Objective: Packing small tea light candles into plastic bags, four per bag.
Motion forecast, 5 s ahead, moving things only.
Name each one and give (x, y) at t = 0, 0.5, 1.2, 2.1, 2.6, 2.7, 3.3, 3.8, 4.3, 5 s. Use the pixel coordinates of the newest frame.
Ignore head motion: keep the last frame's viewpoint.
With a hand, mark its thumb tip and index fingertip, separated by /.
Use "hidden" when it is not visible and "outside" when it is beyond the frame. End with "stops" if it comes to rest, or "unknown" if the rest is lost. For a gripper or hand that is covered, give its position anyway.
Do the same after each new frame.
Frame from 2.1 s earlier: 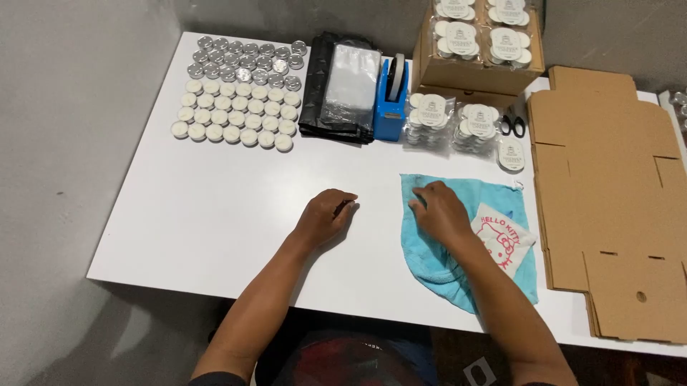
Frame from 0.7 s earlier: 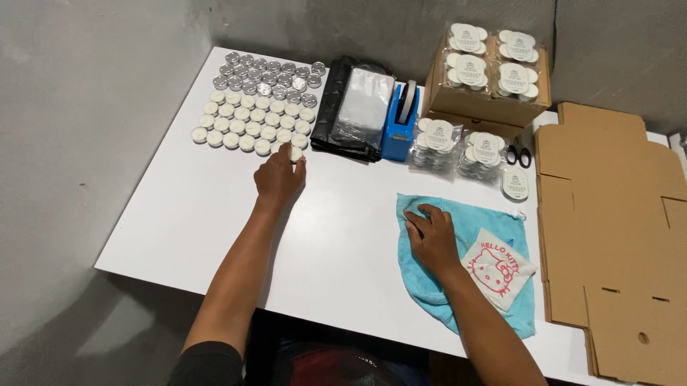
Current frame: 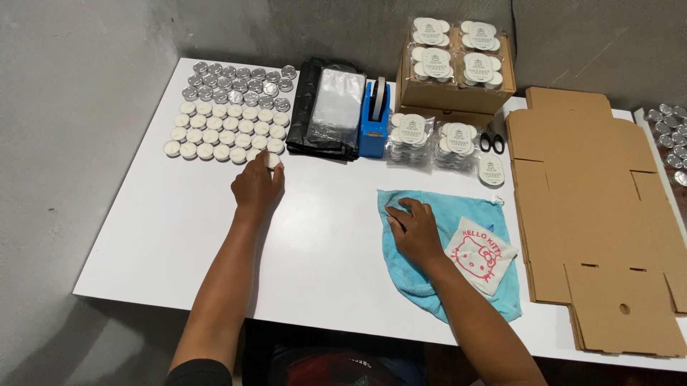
blue Hello Kitty cloth: (451, 252) (451, 252) (451, 252) (431, 247) stops
white tea light candle: (273, 161) (272, 161) (304, 187) (339, 206) (359, 217) (360, 215) (358, 209) (359, 210) (356, 218) (358, 210)
left hand: (277, 166)/(264, 156) (277, 167)/(265, 156) (306, 194)/(300, 178) (361, 223)/(362, 220) (359, 224)/(358, 200) (360, 221)/(360, 201) (361, 212)/(358, 203) (364, 215)/(362, 202) (358, 221)/(362, 206) (360, 216)/(357, 202)
right hand: (390, 218)/(388, 211) (391, 217)/(389, 209) (386, 218)/(388, 207) (364, 224)/(359, 210) (369, 220)/(366, 207) (370, 217)/(366, 208) (366, 217)/(365, 215) (366, 220)/(366, 204) (362, 226)/(366, 201) (365, 223)/(366, 213)

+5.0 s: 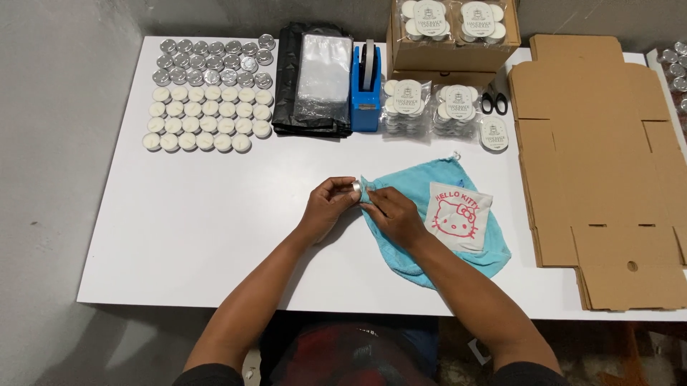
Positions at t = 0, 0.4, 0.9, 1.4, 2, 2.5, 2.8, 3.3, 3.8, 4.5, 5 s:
blue Hello Kitty cloth: (435, 222) (433, 222) (448, 221) (459, 217) (458, 216) (455, 206) (452, 205) (455, 216) (444, 224) (436, 224) (438, 224)
white tea light candle: (355, 189) (354, 201) (359, 176) (365, 150) stops
white tea light candle: (242, 143) (242, 143) (242, 143) (242, 143) (242, 143) (239, 141) (240, 141) (260, 161) (329, 188) (361, 205) (361, 200)
left hand: (358, 195)/(354, 181) (361, 200)/(361, 187) (361, 184)/(355, 165) (369, 158)/(363, 134) (272, 161)/(257, 146) (250, 149)/(231, 132) (249, 149)/(233, 133) (265, 170)/(257, 155) (333, 199)/(329, 179) (360, 210)/(361, 201) (360, 202)/(358, 172)
right hand: (363, 202)/(364, 192) (360, 206)/(358, 181) (387, 188)/(383, 173) (402, 178)/(401, 169) (401, 178)/(401, 169) (401, 180)/(402, 166) (400, 179)/(404, 165) (396, 178)/(397, 171) (382, 195)/(372, 190) (368, 203)/(360, 190) (373, 197)/(367, 194)

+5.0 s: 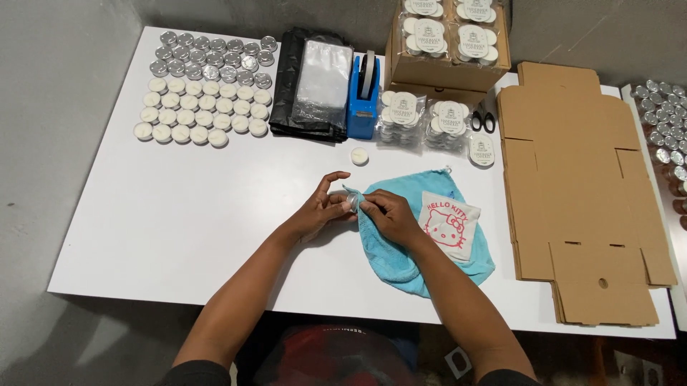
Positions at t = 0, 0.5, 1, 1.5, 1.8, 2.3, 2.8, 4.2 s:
left hand: (351, 206)/(350, 176) (354, 196)/(351, 186) (357, 202)/(356, 186) (353, 205)/(350, 182) (351, 197)/(355, 186) (349, 195)/(346, 184) (359, 209)/(360, 195) (356, 206)/(353, 191)

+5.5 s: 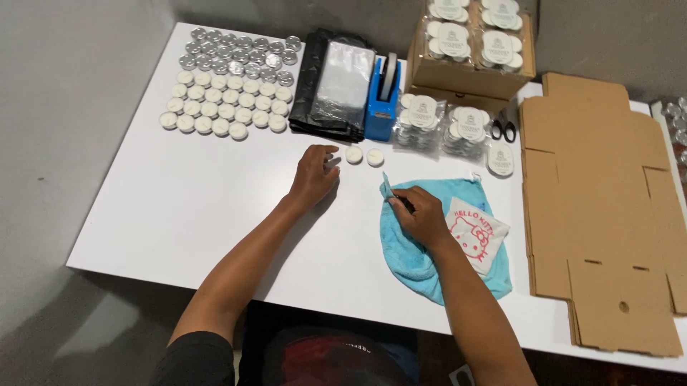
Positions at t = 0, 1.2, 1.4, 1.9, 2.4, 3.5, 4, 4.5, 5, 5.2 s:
blue Hello Kitty cloth: (445, 238) (437, 228) (438, 231) (442, 238) (445, 235) (438, 230) stops
white tea light candle: (238, 131) (236, 133) (242, 141) (300, 158) (350, 184) hidden (369, 197) (366, 189) (368, 194) (368, 196)
left hand: (335, 168)/(333, 150) (248, 139)/(233, 128) (256, 144)/(239, 135) (307, 168)/(298, 149) (349, 197)/(349, 177) (364, 214)/(366, 203) (364, 202)/(366, 178) (368, 190)/(368, 183) (374, 196)/(374, 188) (375, 203)/(376, 197)
right hand: (392, 198)/(392, 192) (389, 201)/(390, 191) (388, 201)/(388, 192) (387, 197)/(387, 193) (392, 199)/(389, 195) (377, 205)/(370, 198) (381, 195)/(373, 190) (377, 200)/(374, 195) stops

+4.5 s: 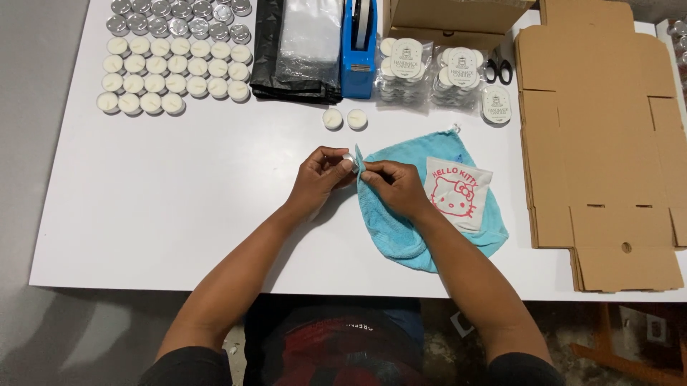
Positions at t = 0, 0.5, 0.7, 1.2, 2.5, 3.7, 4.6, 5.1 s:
blue Hello Kitty cloth: (432, 199) (429, 199) (429, 199) (432, 200) (430, 199) (441, 201) (437, 204) (427, 186)
white tea light candle: (350, 162) (352, 167) (353, 170) (355, 175) hidden (308, 118) stops
left hand: (353, 162)/(351, 153) (360, 168)/(359, 158) (362, 175)/(362, 167) (352, 175)/(352, 152) (363, 175)/(363, 157) (311, 128)/(300, 106) (197, 113)/(178, 100) (185, 110)/(160, 93)
right hand: (364, 171)/(360, 166) (359, 177)/(360, 165) (361, 175)/(359, 166) (370, 166)/(363, 161) (365, 173)/(360, 162) (376, 165)/(373, 161) stops

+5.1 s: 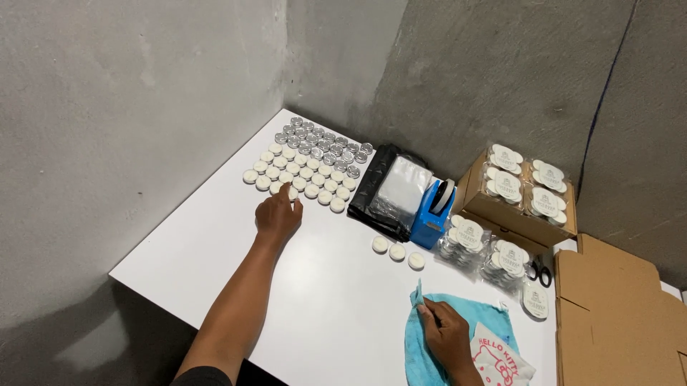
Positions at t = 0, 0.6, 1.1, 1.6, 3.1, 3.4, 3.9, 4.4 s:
blue Hello Kitty cloth: (465, 345) (466, 346) (471, 370) (476, 363) (468, 355) stops
white tea light candle: (291, 193) (292, 197) (326, 219) (375, 257) (403, 305) (403, 302) (403, 291) hidden
left hand: (295, 202)/(285, 184) (297, 204)/(288, 190) (328, 226)/(322, 209) (368, 266)/(372, 248) (389, 312)/(404, 284) (396, 309)/(407, 297) (398, 301)/(399, 286) (397, 315)/(406, 297)
right hand: (421, 309)/(421, 301) (421, 308)/(420, 298) (423, 304)/(418, 302) (424, 302)/(422, 298) (414, 306)/(407, 297) (413, 309)/(406, 299) (401, 314)/(402, 308) (413, 307)/(407, 300)

